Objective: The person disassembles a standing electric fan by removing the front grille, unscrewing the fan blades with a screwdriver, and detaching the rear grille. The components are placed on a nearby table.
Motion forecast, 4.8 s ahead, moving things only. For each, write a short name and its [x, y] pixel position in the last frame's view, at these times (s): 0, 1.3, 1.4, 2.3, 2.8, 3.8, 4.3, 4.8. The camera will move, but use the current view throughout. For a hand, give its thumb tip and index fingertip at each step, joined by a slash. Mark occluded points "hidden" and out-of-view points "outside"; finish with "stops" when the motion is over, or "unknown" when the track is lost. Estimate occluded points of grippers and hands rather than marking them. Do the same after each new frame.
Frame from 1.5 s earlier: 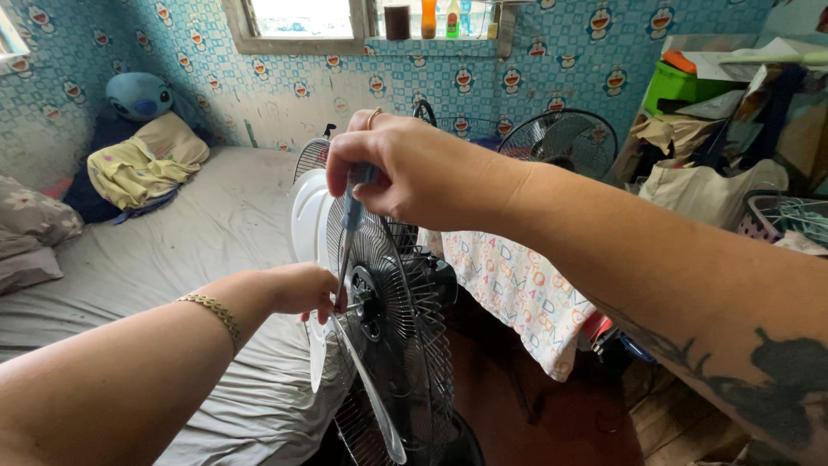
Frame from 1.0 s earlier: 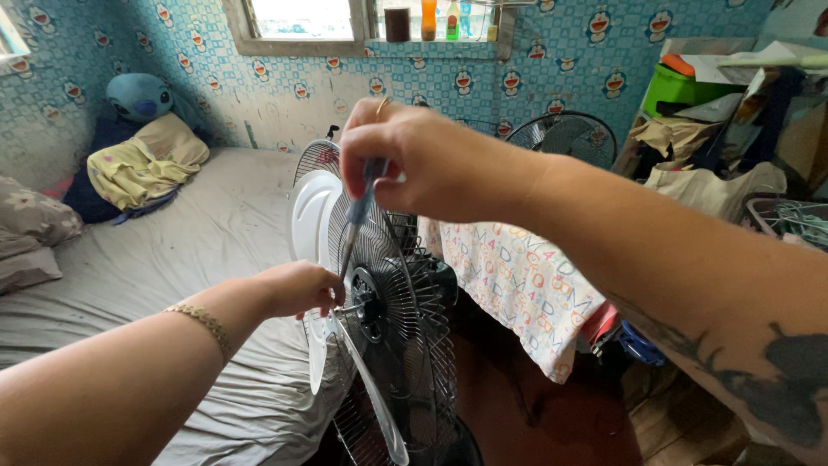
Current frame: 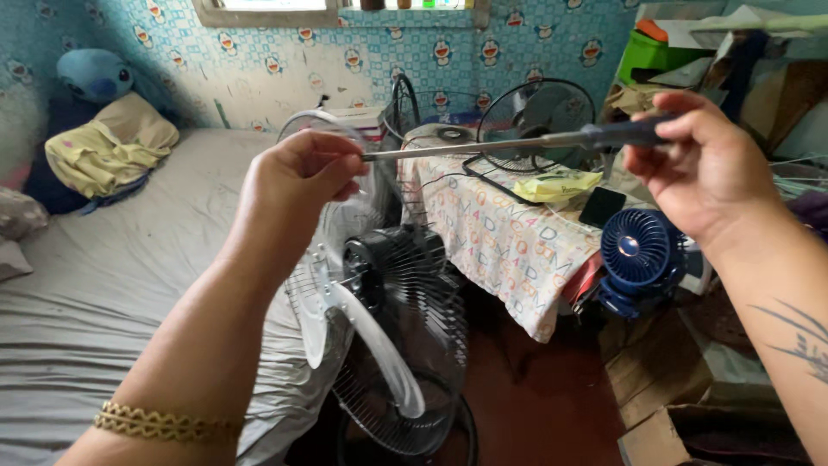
screwdriver with dark blue handle: [550, 140] [708, 167] [706, 161] [683, 167] [678, 158] [616, 160] [601, 167] [625, 222]
left hand: [357, 159]/[360, 153] [563, 215]/[561, 214] [568, 220]/[565, 219] [570, 224]/[563, 222] [569, 196]/[567, 205] [531, 154]/[516, 136] [586, 200]/[577, 189] [584, 228]/[581, 228]
right hand: [667, 127]/[664, 105] [801, 177]/[769, 182] [793, 173]/[766, 180] [729, 197]/[708, 202] [711, 189]/[687, 190] [637, 184]/[607, 190] [581, 182]/[569, 189] [609, 233]/[610, 237]

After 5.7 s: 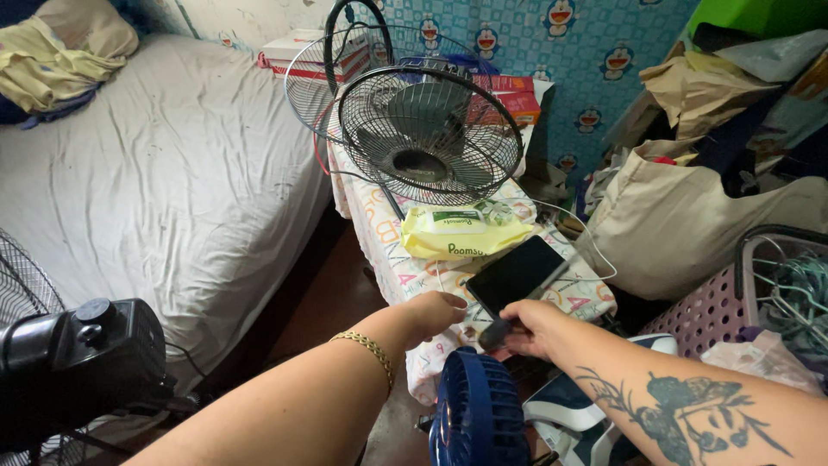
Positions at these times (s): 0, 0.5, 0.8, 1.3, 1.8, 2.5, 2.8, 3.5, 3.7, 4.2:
screwdriver with dark blue handle: [533, 296] [554, 290] [551, 289] [544, 286] hidden hidden hidden hidden hidden hidden
black standing fan with wire rear grille: [32, 375] [32, 375] [32, 375] [32, 375] [32, 375] [32, 375] [32, 375] [45, 348] [86, 336] [118, 320]
left hand: [464, 316]/[467, 307] [455, 316]/[459, 304] [441, 315]/[445, 304] [383, 317]/[387, 297] outside outside outside outside outside outside/[12, 369]
right hand: [504, 312]/[508, 318] [515, 311]/[530, 316] [519, 306]/[529, 309] [521, 281]/[542, 283] outside/[4, 176] unknown

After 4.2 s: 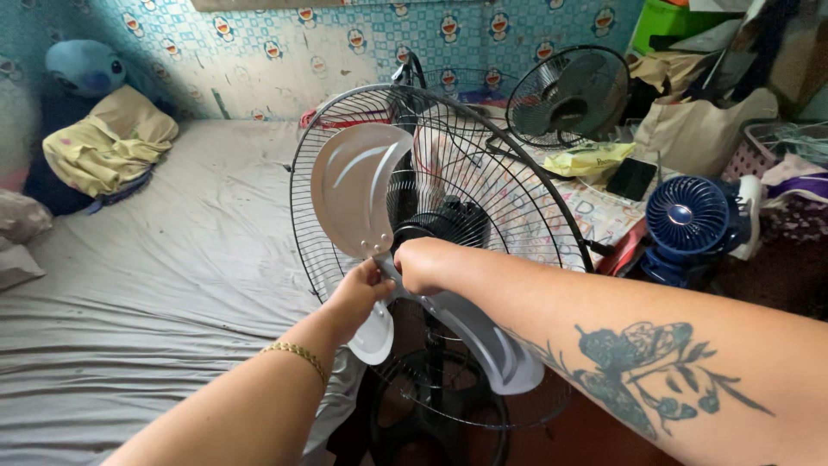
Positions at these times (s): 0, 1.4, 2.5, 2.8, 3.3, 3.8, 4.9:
silver three-blade fan propeller: [391, 269] [286, 269] outside outside [491, 35] [475, 51] [508, 66]
black standing fan with wire rear grille: [427, 239] [436, 259] stops
left hand: [395, 286]/[398, 268] [298, 278]/[301, 269] outside [614, 12]/outside outside [441, 69]/[441, 77] [462, 129]/[469, 130]
right hand: [418, 284]/[405, 282] [358, 205]/[379, 242] outside/[692, 12] [666, 10]/[636, 22] [529, 33]/[509, 40] [480, 62]/[467, 58] [491, 56]/[477, 69]

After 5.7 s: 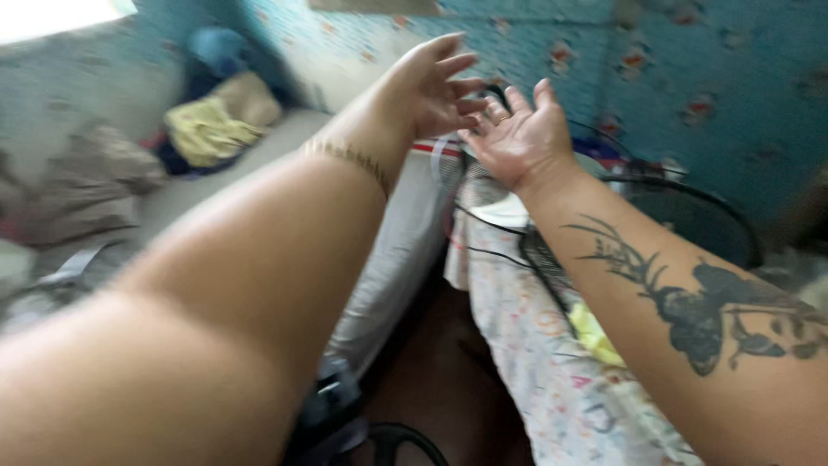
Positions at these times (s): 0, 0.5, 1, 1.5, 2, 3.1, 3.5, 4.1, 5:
black standing fan with wire rear grille: [317, 408] [317, 408] [256, 413] [273, 420] [282, 415] [320, 391] [266, 425] [241, 441] [242, 448]
left hand: [452, 37]/[478, 56] outside/[41, 129] [207, 451]/[202, 404] outside/[213, 413] [246, 465]/[232, 417] [261, 424]/[272, 444] [273, 423]/[252, 435] [243, 443]/[221, 434] [232, 462]/[218, 419]
right hand: [550, 82]/[504, 86] [255, 157]/[216, 163] outside outside outside outside outside/[65, 376] [84, 455]/[70, 356] [79, 455]/[66, 361]

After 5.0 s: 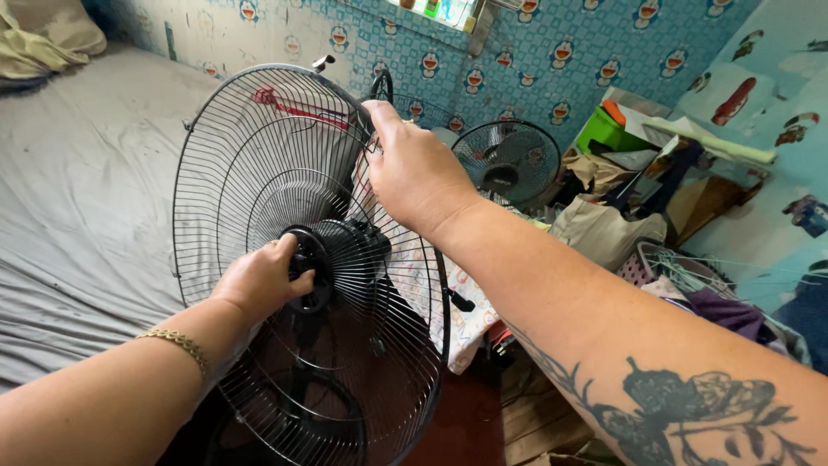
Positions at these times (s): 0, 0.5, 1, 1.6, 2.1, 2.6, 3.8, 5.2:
black standing fan with wire rear grille: [317, 265] [301, 269] [311, 270] [292, 255] [312, 271] [399, 294] [418, 286] [410, 299]
left hand: [314, 273]/[288, 253] [219, 247]/[224, 269] [264, 280]/[250, 293] [244, 275]/[238, 282] [249, 279]/[235, 288] [391, 332]/[389, 351] [263, 225]/[272, 196] [249, 222]/[286, 205]
right hand: [375, 153]/[370, 106] [343, 158]/[350, 95] [303, 197]/[275, 166] [397, 245]/[372, 182] [414, 248]/[383, 189] [520, 228]/[504, 210] [401, 295]/[423, 311] [386, 319]/[433, 303]

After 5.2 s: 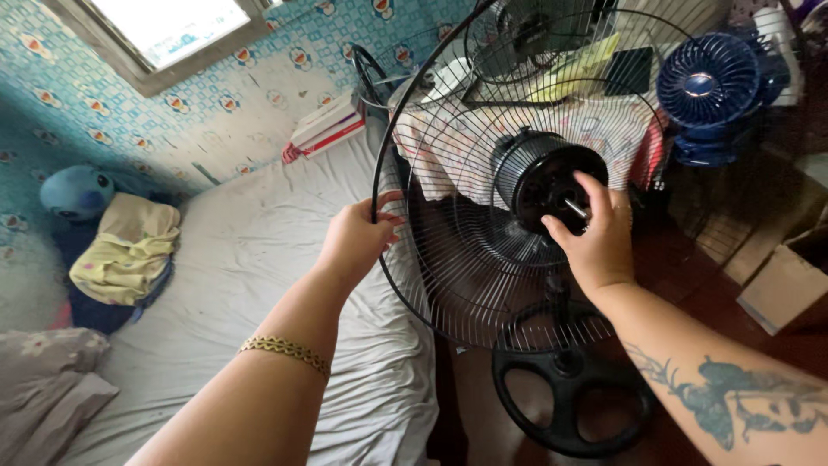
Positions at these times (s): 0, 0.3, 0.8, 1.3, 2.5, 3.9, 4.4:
black standing fan with wire rear grille: [556, 188] [564, 190] [550, 187] [544, 172] [540, 180] stops
left hand: [388, 227]/[400, 196] [430, 216]/[402, 183] [544, 199]/[552, 225] [542, 182]/[533, 211] [522, 208]/[536, 226] [536, 209]/[539, 223] [522, 205]/[534, 221]
right hand: [546, 221]/[578, 177] [569, 225]/[581, 182] [574, 178]/[585, 223] [563, 172]/[571, 212] [567, 177]/[560, 217] [570, 174]/[569, 221] [593, 184]/[592, 207]

